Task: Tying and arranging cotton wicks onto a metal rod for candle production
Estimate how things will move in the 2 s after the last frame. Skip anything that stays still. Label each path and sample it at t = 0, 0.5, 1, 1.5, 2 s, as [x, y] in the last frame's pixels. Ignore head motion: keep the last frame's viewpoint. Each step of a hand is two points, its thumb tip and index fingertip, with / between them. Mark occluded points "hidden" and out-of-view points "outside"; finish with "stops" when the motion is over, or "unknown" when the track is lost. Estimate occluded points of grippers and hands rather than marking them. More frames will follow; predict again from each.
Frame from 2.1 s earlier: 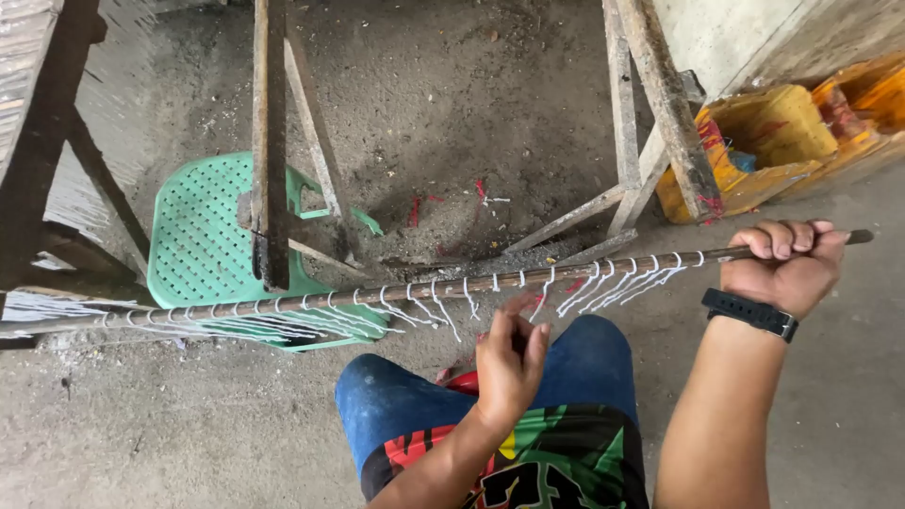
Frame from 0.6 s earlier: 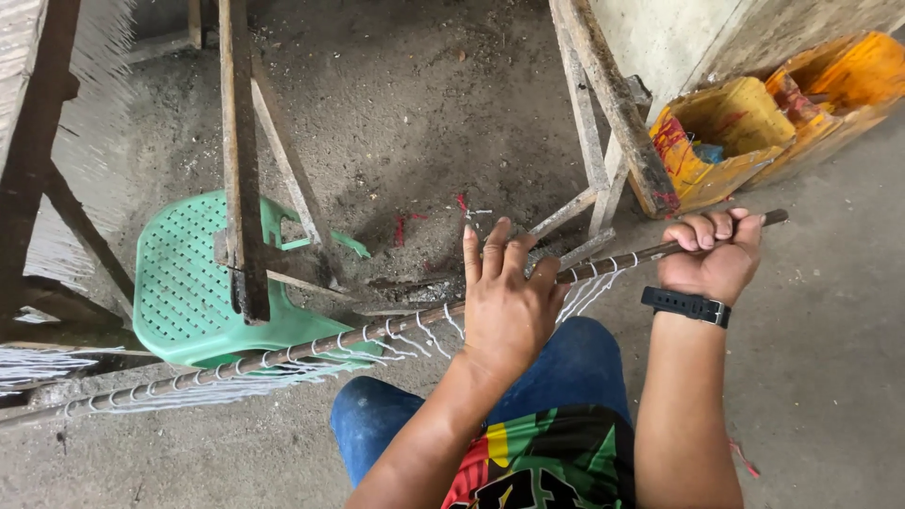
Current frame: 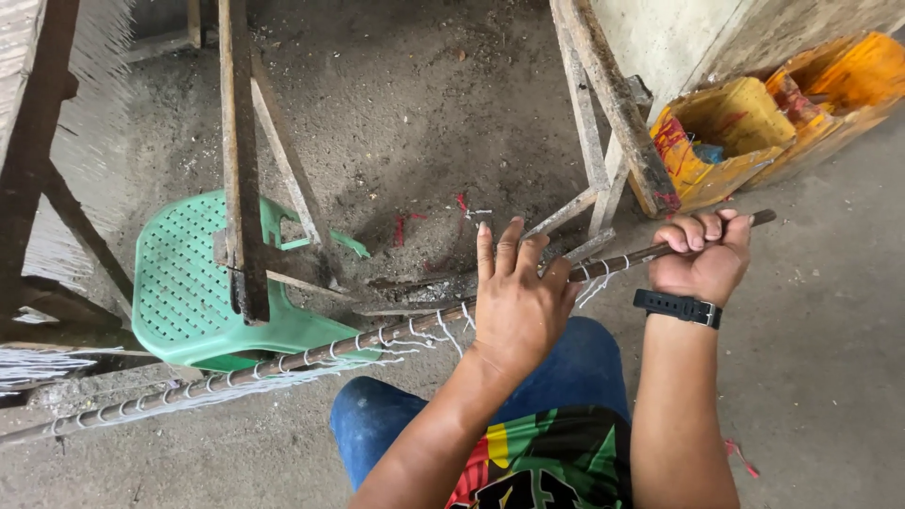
rod with spaced white wicks: [382, 335] [377, 339] [375, 346] [372, 354] [370, 353]
left hand: [578, 284]/[559, 273] [589, 282]/[572, 266] [598, 280]/[586, 263] [607, 277]/[596, 258] [605, 275]/[593, 257]
right hand: [747, 213]/[728, 219] [740, 214]/[723, 220] [729, 218]/[714, 221] [709, 217]/[694, 219] [705, 216]/[687, 220]

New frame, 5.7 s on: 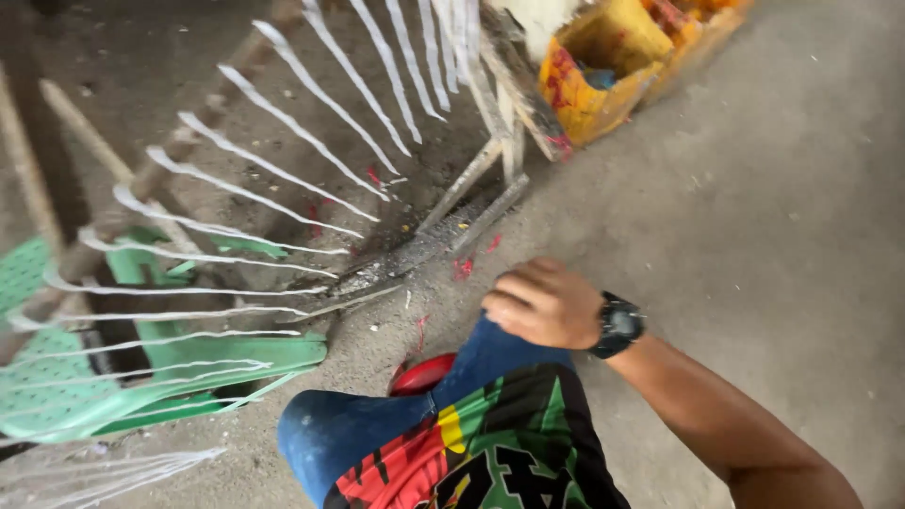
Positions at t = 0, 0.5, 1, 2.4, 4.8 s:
rod with spaced white wicks: hidden hidden [322, 253] [146, 50] outside
right hand: [493, 312]/[488, 296] [612, 53]/outside [593, 61]/[594, 31] outside outside

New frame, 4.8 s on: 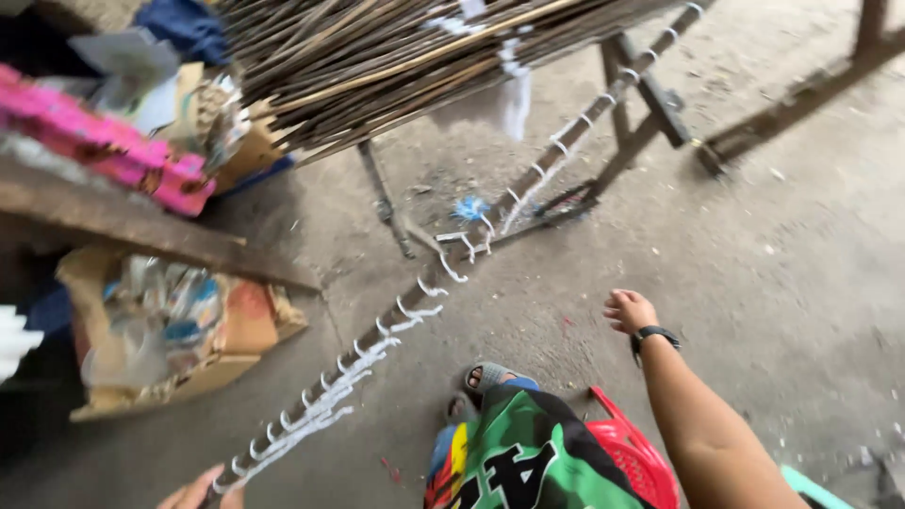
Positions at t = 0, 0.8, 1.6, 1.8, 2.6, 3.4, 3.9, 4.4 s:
rod with spaced white wicks: [488, 226] [559, 128] [613, 88] [658, 45] outside outside outside hidden
left hand: [229, 476]/[224, 468] [363, 221]/[357, 209] [352, 171]/[346, 161] unknown
right hand: [615, 291]/[612, 293] [659, 400]/[653, 396] outside [830, 100]/[810, 99] [802, 270]/[782, 277] [788, 304]/[772, 316] [850, 243]/[834, 247] [791, 293]/[771, 296]

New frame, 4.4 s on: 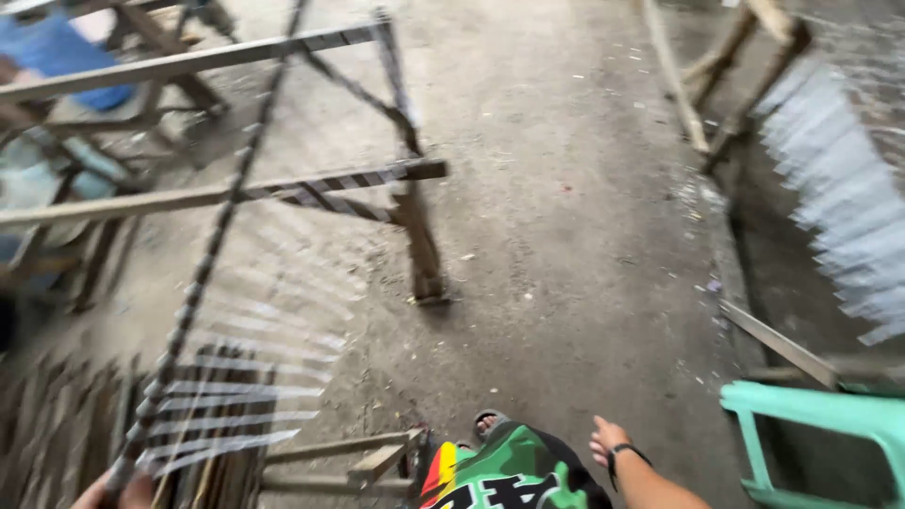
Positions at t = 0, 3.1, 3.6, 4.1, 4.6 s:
rod with spaced white wicks: hidden [327, 250] [321, 266] [336, 293] [353, 292]

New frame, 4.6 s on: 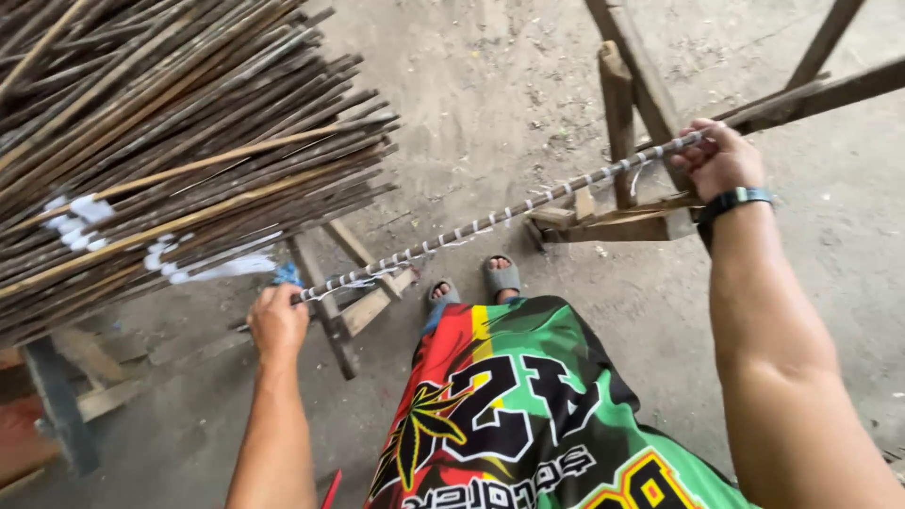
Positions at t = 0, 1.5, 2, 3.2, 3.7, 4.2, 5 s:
rod with spaced white wicks: [523, 208] [497, 200] [499, 183] [486, 188] [443, 208] stops
left hand: [299, 302]/[299, 289] [306, 301]/[288, 281] [313, 289]/[299, 290] [311, 344]/[317, 339] [332, 390]/[346, 397] [336, 433]/[346, 432] outside
right hand: [704, 128]/[697, 119] [696, 125]/[698, 113] [674, 118]/[687, 104] [664, 139]/[678, 115] [613, 189]/[619, 168] [592, 313]/[592, 302] [238, 278]/[237, 267]

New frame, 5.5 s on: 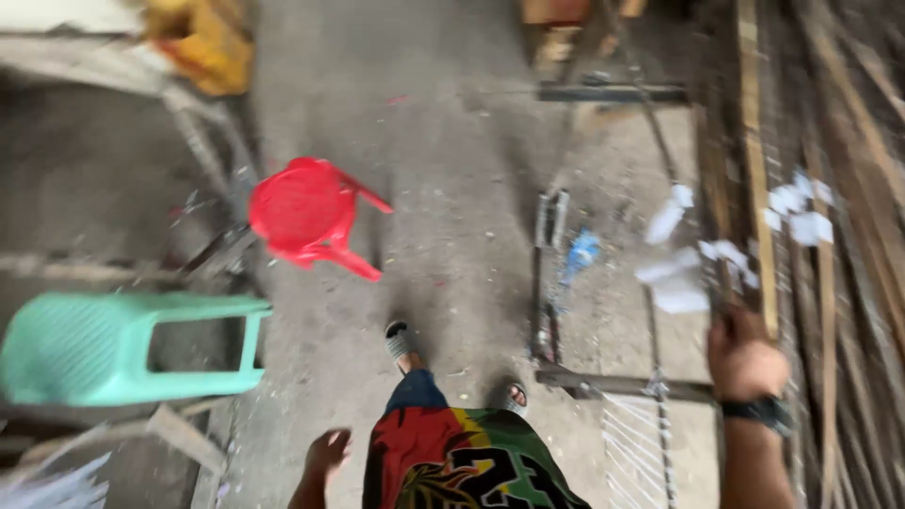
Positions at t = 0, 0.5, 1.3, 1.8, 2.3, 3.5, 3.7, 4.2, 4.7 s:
rod with bunched white wicks: [653, 120] [340, 59] [30, 220] [56, 145] [56, 208] [69, 149] [88, 156] [65, 164] [74, 165]
left hand: [348, 429]/[349, 430] [286, 321]/[293, 323] outside/[1, 225] [27, 216]/[43, 202] [28, 214]/[40, 204] [53, 209]/[64, 200] [54, 208]/[66, 198] [47, 207]/[53, 201] [48, 205]/[62, 201]
right hand: [716, 323]/[726, 316] [467, 221]/[471, 203] [194, 134]/[173, 138] [119, 21]/[100, 28] [88, 62]/[84, 60] [77, 67]/[78, 62] [92, 65]/[85, 61] [78, 100]/[82, 112] [73, 113]/[74, 131]

